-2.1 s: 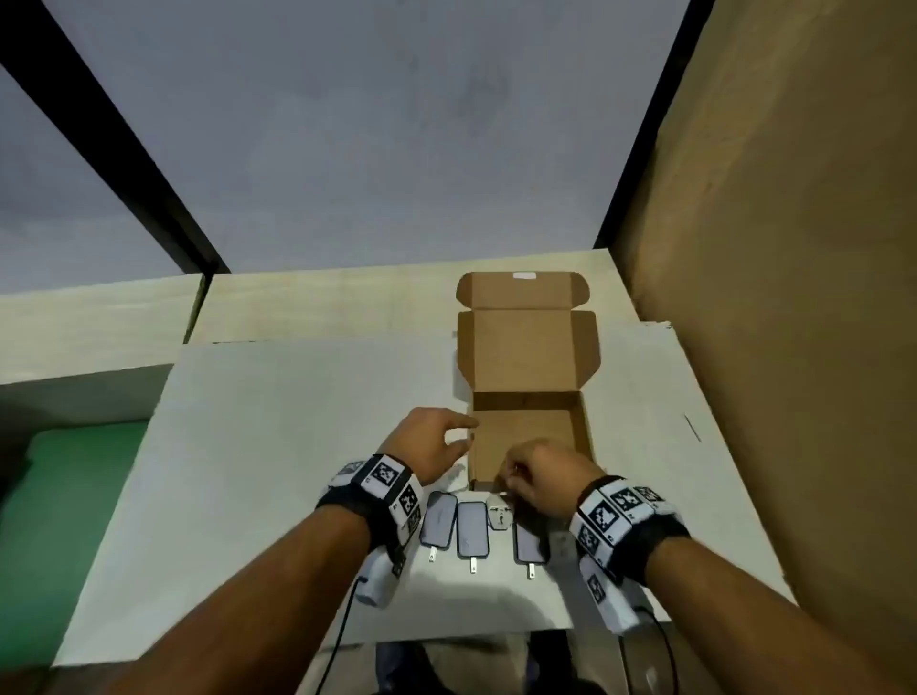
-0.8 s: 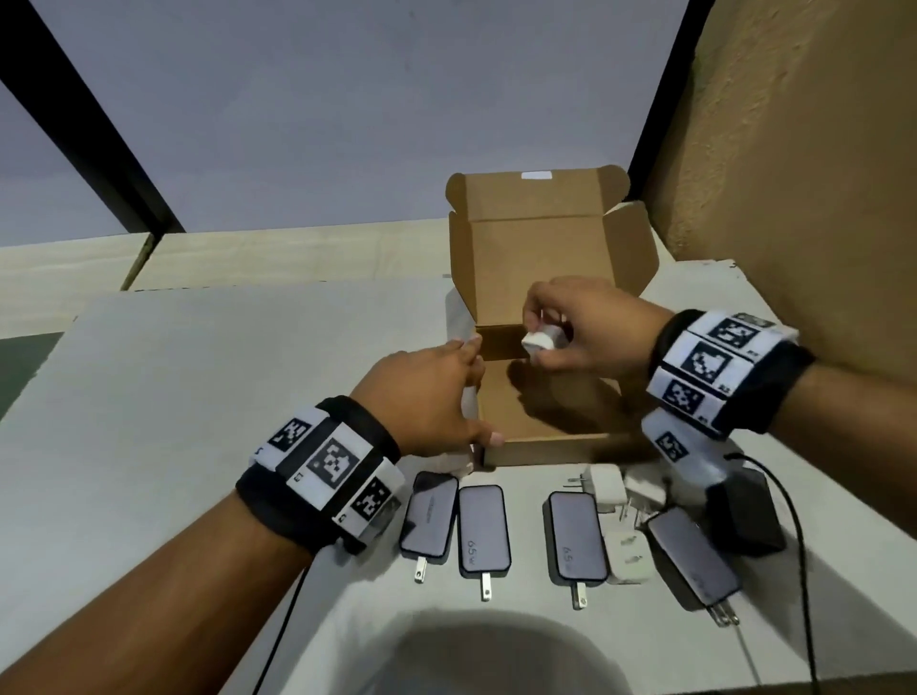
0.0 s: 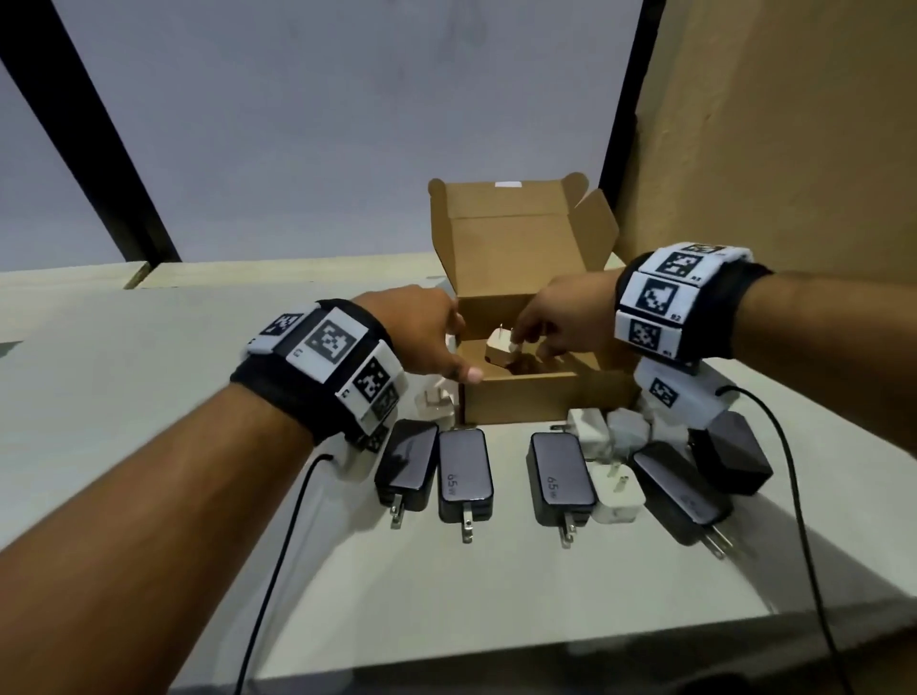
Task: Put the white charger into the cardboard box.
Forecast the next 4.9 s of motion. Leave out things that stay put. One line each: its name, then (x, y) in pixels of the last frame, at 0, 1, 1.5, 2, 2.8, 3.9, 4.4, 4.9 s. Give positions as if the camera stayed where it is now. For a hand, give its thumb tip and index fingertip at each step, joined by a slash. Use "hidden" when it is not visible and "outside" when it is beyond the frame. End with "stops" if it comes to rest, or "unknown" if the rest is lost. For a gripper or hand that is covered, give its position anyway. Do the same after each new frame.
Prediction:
white cube charger: (502, 345) (473, 346) stops
white cube charger: (587, 431) (591, 431) (573, 358) (537, 348) (505, 339) stops
white cube charger: (628, 431) (628, 431) (628, 431) (628, 431) (628, 431) (624, 432) (574, 315) (542, 337)
right hand: (535, 346)/(510, 339) (580, 428)/(552, 407) (569, 364)/(572, 342) (548, 352)/(558, 342) (538, 345)/(503, 331) (617, 425)/(595, 405) (574, 299)/(553, 293) (540, 336)/(526, 331)

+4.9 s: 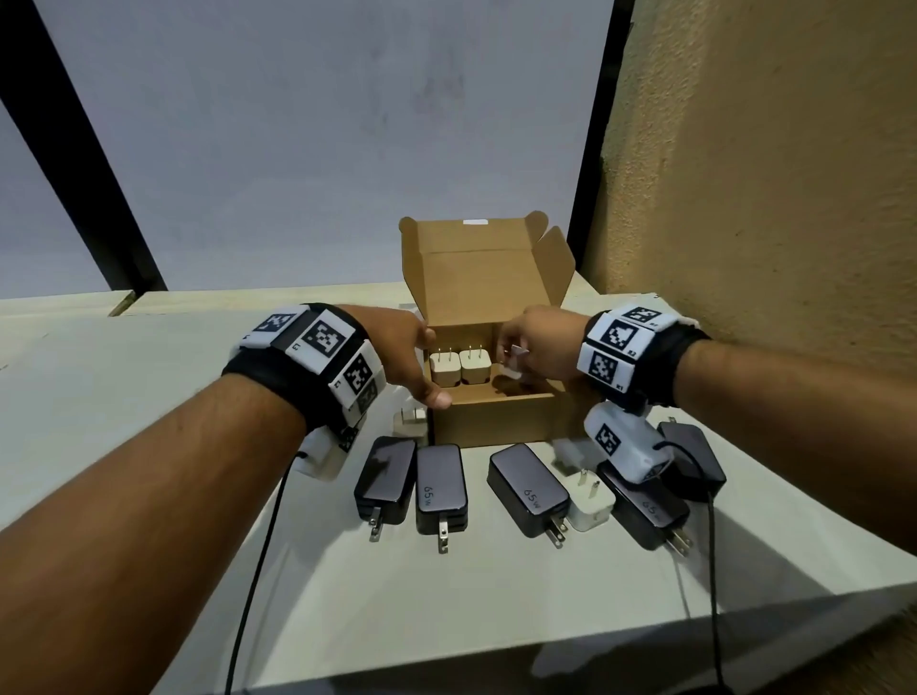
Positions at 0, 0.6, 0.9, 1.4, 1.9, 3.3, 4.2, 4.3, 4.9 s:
white cube charger: (627, 439) (627, 439) (627, 439) (627, 439) (631, 443) (531, 378) (537, 366) stops
left hand: (453, 396)/(429, 339) (459, 401)/(430, 345) (455, 402)/(424, 349) (454, 402)/(421, 354) (447, 401)/(422, 361) (453, 404)/(417, 367) (451, 397)/(422, 348) stops
right hand: (513, 358)/(501, 353) (543, 370)/(511, 372) (533, 370)/(500, 367) (576, 343)/(563, 346) (646, 447)/(607, 408) (526, 374)/(529, 350) (541, 353)/(527, 345) (540, 359)/(529, 349) (542, 366)/(539, 356)

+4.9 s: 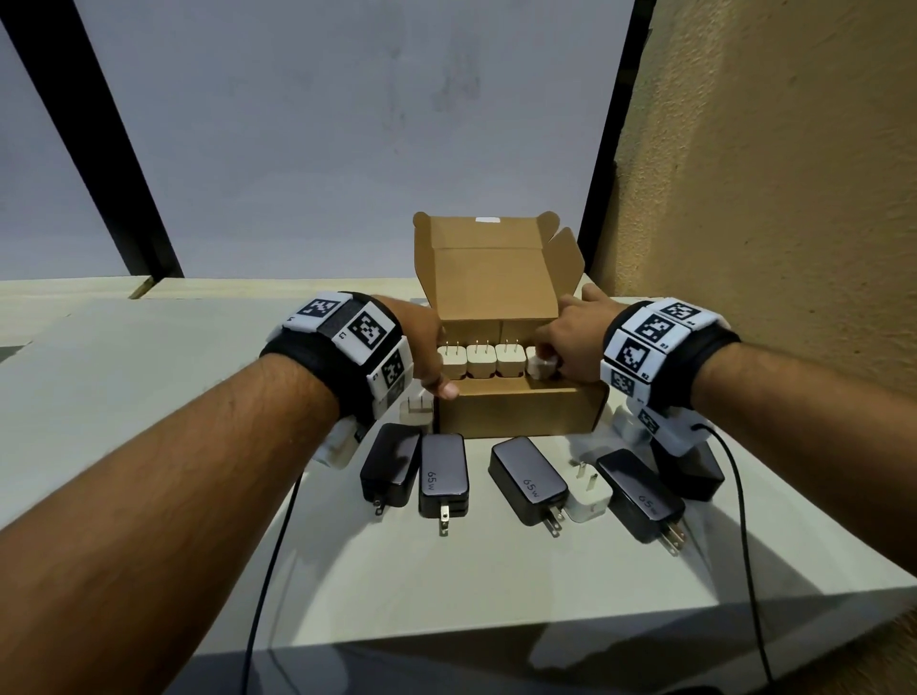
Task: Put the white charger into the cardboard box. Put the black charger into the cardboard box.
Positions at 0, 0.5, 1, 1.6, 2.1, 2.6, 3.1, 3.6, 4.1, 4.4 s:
black and grey 65W charger: (639, 494) (639, 494) (632, 491) (604, 359) (507, 360) (493, 377) (471, 377) (460, 378) stops
black and grey 65W charger: (529, 479) (529, 479) (529, 479) (529, 479) (529, 479) (529, 479) (529, 479) (529, 479) (509, 471) (507, 483)
left hand: (458, 392)/(431, 341) (458, 390)/(428, 354) (460, 386)/(434, 347) (455, 388)/(436, 345) (464, 385)/(444, 327) (458, 399)/(439, 340) (463, 403)/(436, 347) (460, 406)/(428, 355) (458, 403)/(426, 365) (458, 397)/(429, 353)
right hand: (547, 362)/(545, 353) (587, 354)/(565, 353) (619, 530)/(588, 454) (593, 405)/(599, 341) (475, 377)/(504, 347) (483, 388)/(505, 381) (478, 383)/(474, 355) (493, 372)/(455, 363) (512, 502)/(473, 438) (521, 518)/(471, 461)

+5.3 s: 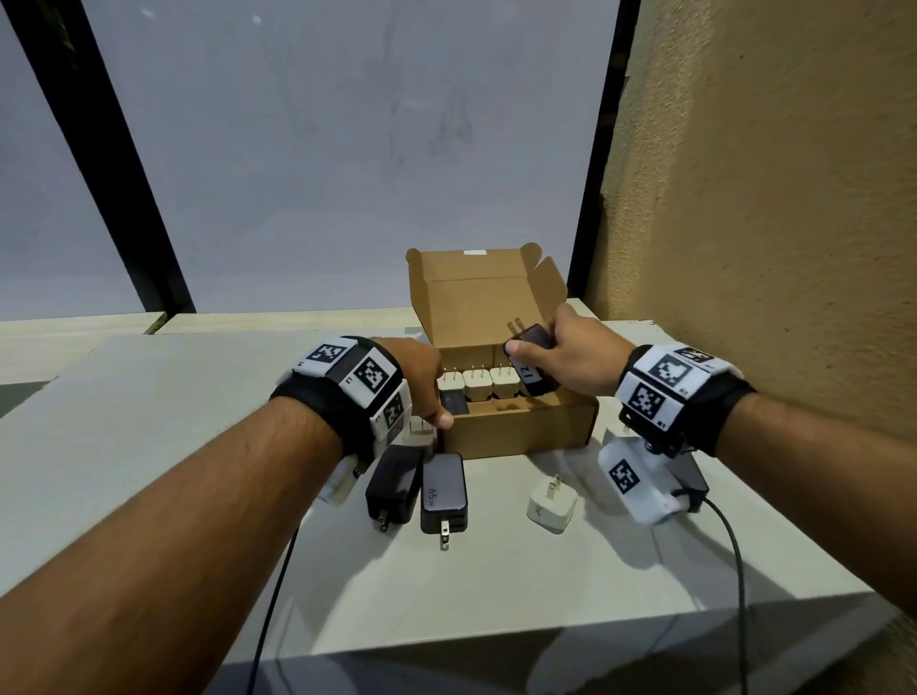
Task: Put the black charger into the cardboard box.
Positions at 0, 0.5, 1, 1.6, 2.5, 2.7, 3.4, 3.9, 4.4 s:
black and grey 65W charger: (533, 360) (483, 397) stops
black and grey 65W charger: (688, 480) (688, 480) (688, 480) (688, 480) (686, 436) (624, 391) (527, 372) (510, 396) (512, 398)
left hand: (454, 420)/(429, 382) (455, 420)/(428, 377) (456, 424)/(429, 376) (456, 420)/(428, 380) (456, 415)/(442, 367) stops
right hand: (506, 340)/(542, 339) (486, 406)/(503, 396) (499, 402)/(484, 398) (532, 379)/(509, 378) (667, 437)/(655, 402) (623, 402)/(596, 343) (500, 382)/(503, 351) (511, 399)/(496, 387) (526, 401)/(523, 388)

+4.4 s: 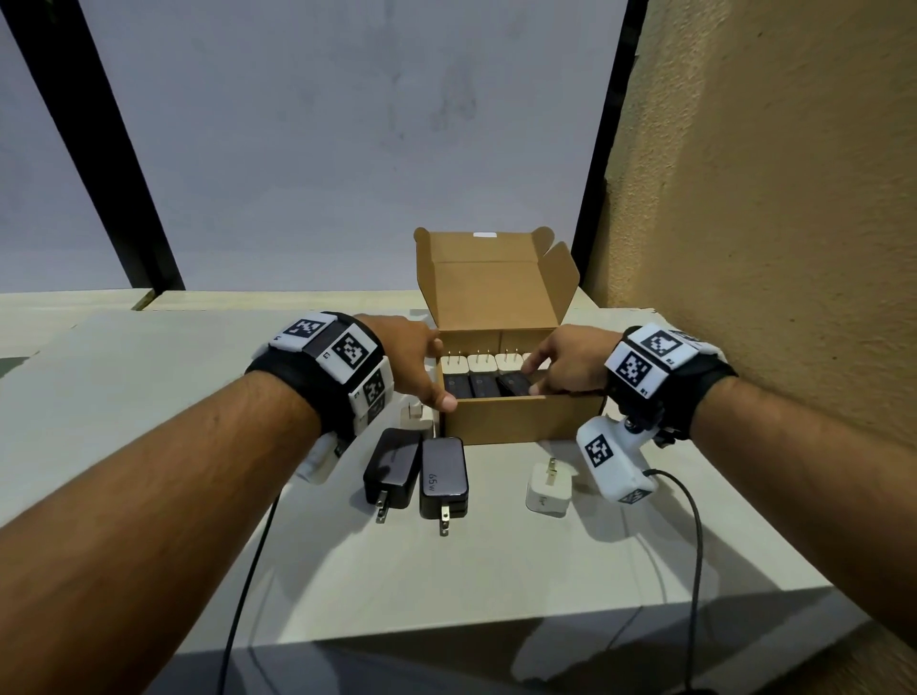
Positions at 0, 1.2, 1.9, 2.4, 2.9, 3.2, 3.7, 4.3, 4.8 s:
black and grey 65W charger: (443, 476) (456, 486) (476, 478) (550, 327) (542, 353) (537, 369) (536, 377) stops
right hand: (528, 386)/(524, 373) (494, 507)/(420, 458) (488, 507)/(455, 458) (525, 359)/(544, 296) (529, 366)/(537, 299) (527, 367)/(527, 349) (542, 379)/(532, 363) (543, 384)/(535, 372) (423, 501)/(377, 462)

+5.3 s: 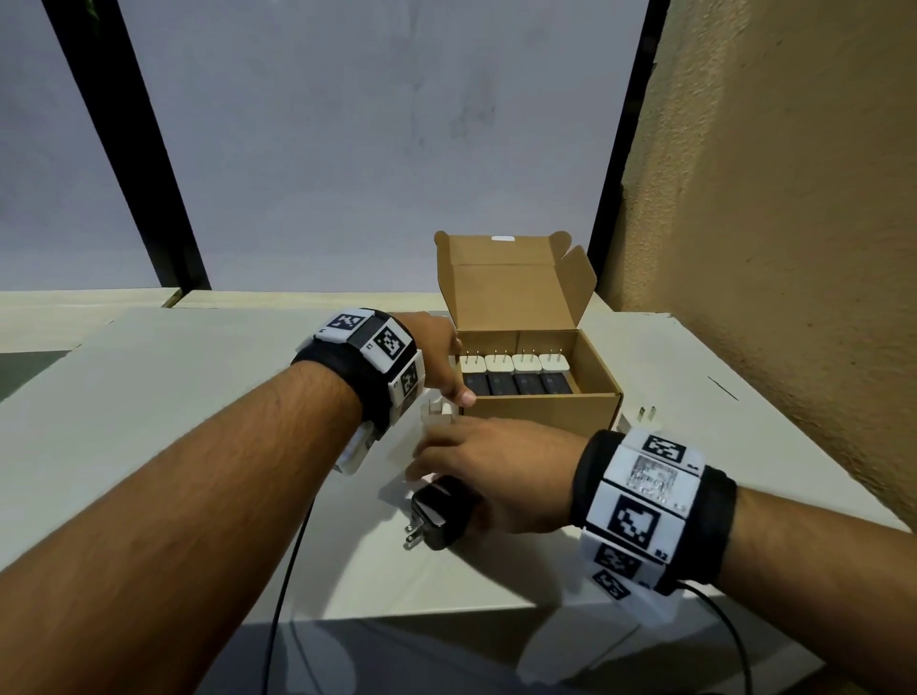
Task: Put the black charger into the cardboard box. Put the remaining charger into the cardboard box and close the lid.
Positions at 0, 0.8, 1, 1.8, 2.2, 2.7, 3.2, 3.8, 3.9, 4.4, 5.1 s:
white cube charger: (638, 428) (638, 428) (638, 428) (638, 428) (638, 428) (638, 428) (643, 428) (648, 429) (648, 431) (549, 338) (472, 352)
black and grey 65W charger: (443, 512) (570, 359) (563, 361) (570, 356) (583, 370) (580, 377) (573, 378) (584, 383) (584, 383) (584, 383) hidden
left hand: (480, 397)/(457, 344) (478, 399)/(459, 344) (478, 398)/(459, 344) (478, 399)/(458, 346) (477, 398)/(464, 346) (475, 403)/(446, 365) (477, 404)/(446, 364) (475, 404)/(448, 363) (476, 404)/(447, 365) (475, 396)/(462, 352) (476, 399)/(451, 361)
right hand: (461, 517)/(398, 469) (566, 358)/(563, 329) (556, 365)/(558, 330) (562, 372)/(544, 327) (581, 387)/(563, 350) (576, 388)/(554, 366) (577, 380)/(574, 377) (649, 451)/(622, 408) (649, 463)/(622, 422) (538, 366)/(523, 339) (475, 350)/(473, 338)

